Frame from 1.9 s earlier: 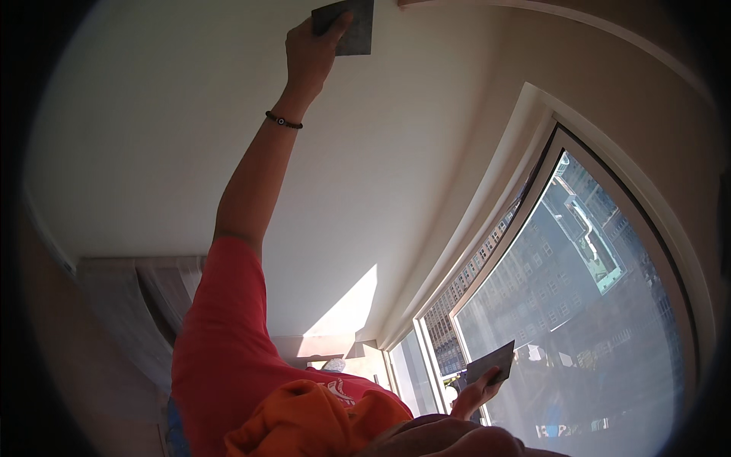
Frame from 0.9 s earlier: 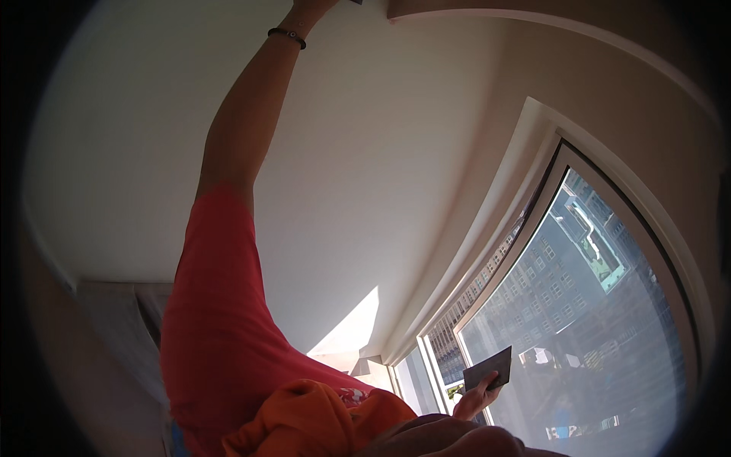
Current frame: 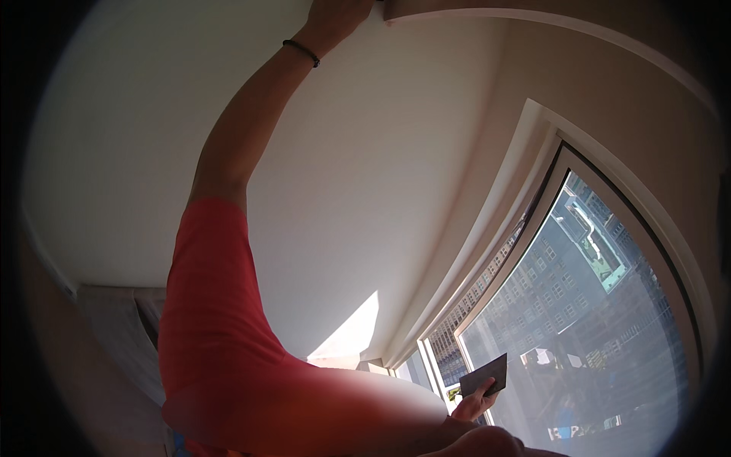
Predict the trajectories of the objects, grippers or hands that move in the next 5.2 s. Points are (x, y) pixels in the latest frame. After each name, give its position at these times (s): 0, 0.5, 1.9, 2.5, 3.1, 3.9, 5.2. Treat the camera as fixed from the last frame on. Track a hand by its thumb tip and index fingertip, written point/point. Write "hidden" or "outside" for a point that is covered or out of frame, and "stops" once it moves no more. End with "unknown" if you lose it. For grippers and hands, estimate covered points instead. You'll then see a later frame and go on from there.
dark grey metal scraper blade: (377, 2) (379, 1) hidden (413, 281) (466, 398) (450, 433) outside
olive-grey metal scraper blade: (484, 377) (484, 376) (477, 380) (476, 386) (505, 430) outside outside
left hand: outside outside outside (413, 276)/(415, 267) (462, 395)/(470, 389) (463, 437)/(454, 450) outside
right hand: (492, 379)/(495, 372) (492, 379)/(493, 372) (484, 383)/(485, 376) (481, 390)/(480, 383) (497, 435)/(519, 426) (463, 456)/(484, 454) outside

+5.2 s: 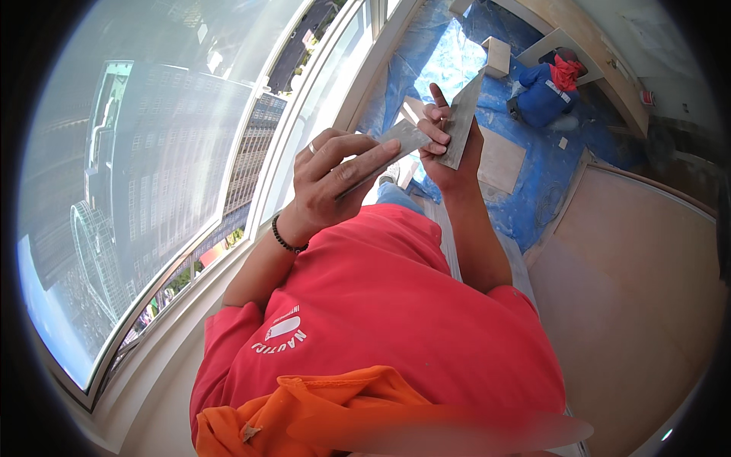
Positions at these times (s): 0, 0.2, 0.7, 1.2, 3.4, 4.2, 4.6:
dark grey metal scraper blade: (391, 151) (453, 194) (428, 99) (430, 155) (541, 105) (538, 227) (581, 222)
olive-grey metal scraper blade: (461, 120) (462, 123) (476, 181) (423, 209) (549, 122) (536, 237) (575, 228)
left hand: (381, 166)/(393, 145) (446, 203)/(481, 194) (423, 131)/(448, 105) (400, 175)/(417, 162) unknown
right hand: (466, 104)/(435, 91) (463, 108)/(412, 98) (475, 138)/(432, 122) (452, 170)/(444, 174) (557, 109)/(550, 110) (539, 236)/(535, 232) (578, 229)/(577, 225)

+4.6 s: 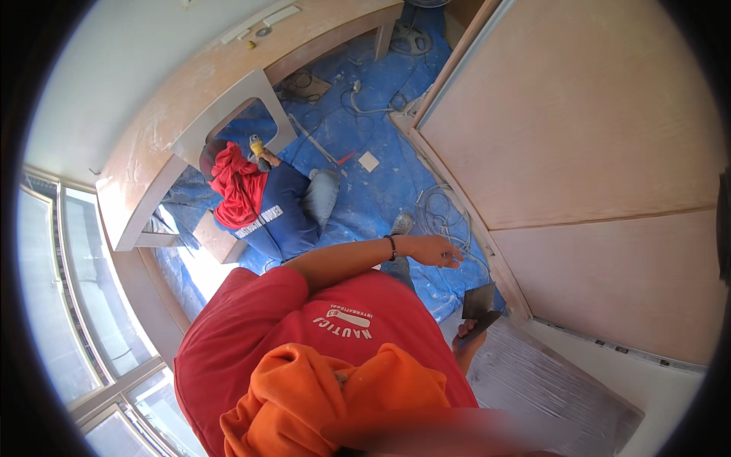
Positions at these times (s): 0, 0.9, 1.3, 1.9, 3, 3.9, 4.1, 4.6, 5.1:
dark grey metal scraper blade: (477, 300) (356, 30) outside outside outside outside outside (352, 5) outside
olive-grey metal scraper blade: (477, 329) (432, 58) (405, 16) outside outside outside outside outside outside
left hand: (454, 263)/(457, 256) (359, 28)/(355, 31) outside/(332, 2) outside outside outside outside outside/(346, 6) outside
right hand: (484, 317)/(475, 322) (433, 44)/(426, 52) (415, 8)/(409, 13) outside outside outside outside outside outside

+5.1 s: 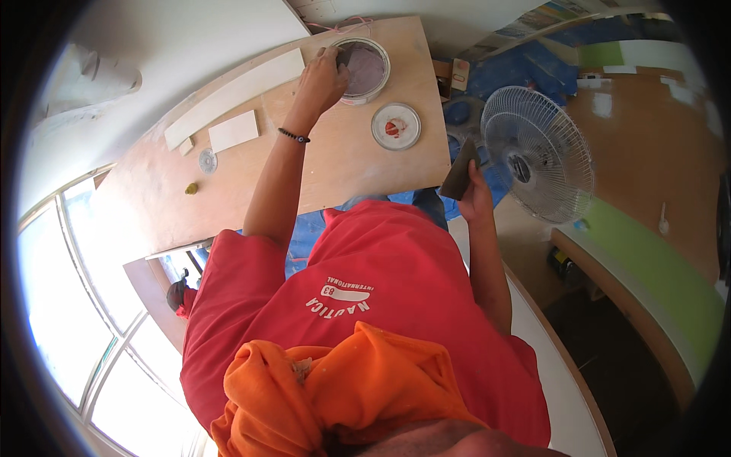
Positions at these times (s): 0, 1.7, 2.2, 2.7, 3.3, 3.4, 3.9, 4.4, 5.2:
dark grey metal scraper blade: (343, 59) (340, 56) (322, 37) (350, 79) (340, 47) (292, 33) (341, 50) (378, 90) (373, 99)
olive-grey metal scraper blade: (460, 170) (466, 134) (391, 69) (381, 55) (445, 69) (464, 61) (440, 69) (497, 60) (512, 83)
left hand: (341, 65)/(335, 54) (335, 53)/(331, 51) (311, 42)/(311, 33) (317, 99)/(338, 83) (317, 77)/(340, 52) (277, 60)/(269, 22) (306, 84)/(300, 37) (355, 91)/(360, 63) (345, 81)/(342, 62)
right hand: (474, 162)/(465, 154) (480, 133)/(479, 117) (408, 59)/(404, 53) (405, 40)/(374, 33) (490, 58)/(460, 37) (508, 57)/(481, 33) (482, 62)/(473, 46) (539, 62)/(526, 41) (565, 96)/(538, 59)

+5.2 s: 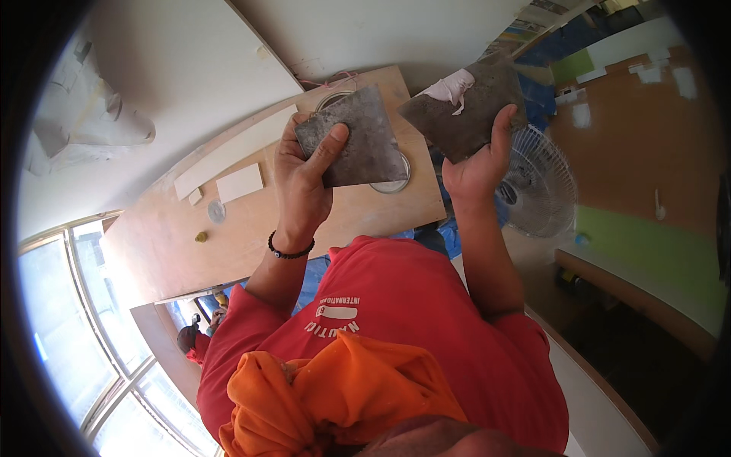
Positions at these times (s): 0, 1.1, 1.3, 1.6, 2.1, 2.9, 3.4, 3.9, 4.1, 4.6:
dark grey metal scraper blade: (354, 139) (407, 146) (377, 119) (344, 111) (391, 148) (352, 121) (390, 150) (449, 171) (428, 162) (348, 112)
olive-grey metal scraper blade: (466, 109) (452, 139) (468, 134) (436, 131) (470, 124) (449, 129) (460, 126) (457, 123) (461, 142) (435, 156)
left hand: (331, 126)/(329, 112) (387, 175)/(420, 163) (350, 142)/(348, 104) (304, 137)/(291, 90) (379, 156)/(386, 118) (323, 112)/(339, 105) (375, 154)/(374, 115) (422, 211)/(451, 194) (412, 196)/(441, 185) (316, 92)/(339, 84)
right hand: (510, 107)/(486, 82) (482, 124)/(455, 112) (501, 124)/(476, 108) (472, 123)/(461, 107) (492, 119)/(498, 104) (477, 117)/(459, 103) (482, 124)/(463, 118) (477, 133)/(446, 123) (482, 135)/(453, 124) (458, 134)/(435, 124)

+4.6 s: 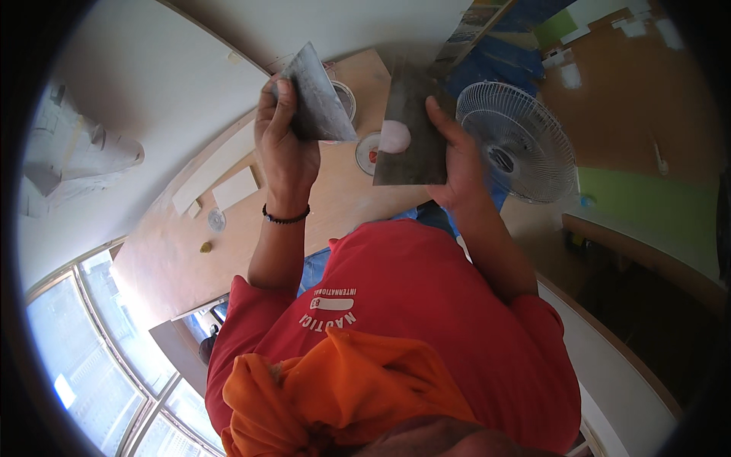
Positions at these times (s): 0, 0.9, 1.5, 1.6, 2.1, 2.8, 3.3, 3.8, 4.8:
dark grey metal scraper blade: (315, 98) (367, 138) (368, 94) (376, 108) (363, 90) (466, 111) (473, 116) (455, 102) (406, 96)
olive-grey metal scraper blade: (412, 128) (431, 118) (444, 117) (446, 114) (445, 137) (474, 157) (485, 160) (467, 149) (419, 147)
round metal can lid with red stain: (370, 154) (370, 154) (370, 154) (370, 154) (370, 154) (370, 154) (368, 143) (324, 109) (323, 107)
left hand: (281, 85)/(303, 73) (365, 109)/(357, 73) (363, 95)/(331, 89) (377, 110)/(345, 98) (348, 97)/(331, 84) (356, 164)/(352, 166) (356, 162)/(354, 164) (306, 132)/(305, 135) (371, 116)/(390, 110)
right hand: (432, 101)/(408, 96) (448, 94)/(429, 85) (470, 102)/(464, 94) (473, 99)/(469, 92) (462, 118)/(446, 107) (487, 146)/(478, 136) (497, 151)/(489, 140) (483, 137)/(474, 126) (427, 131)/(420, 122)

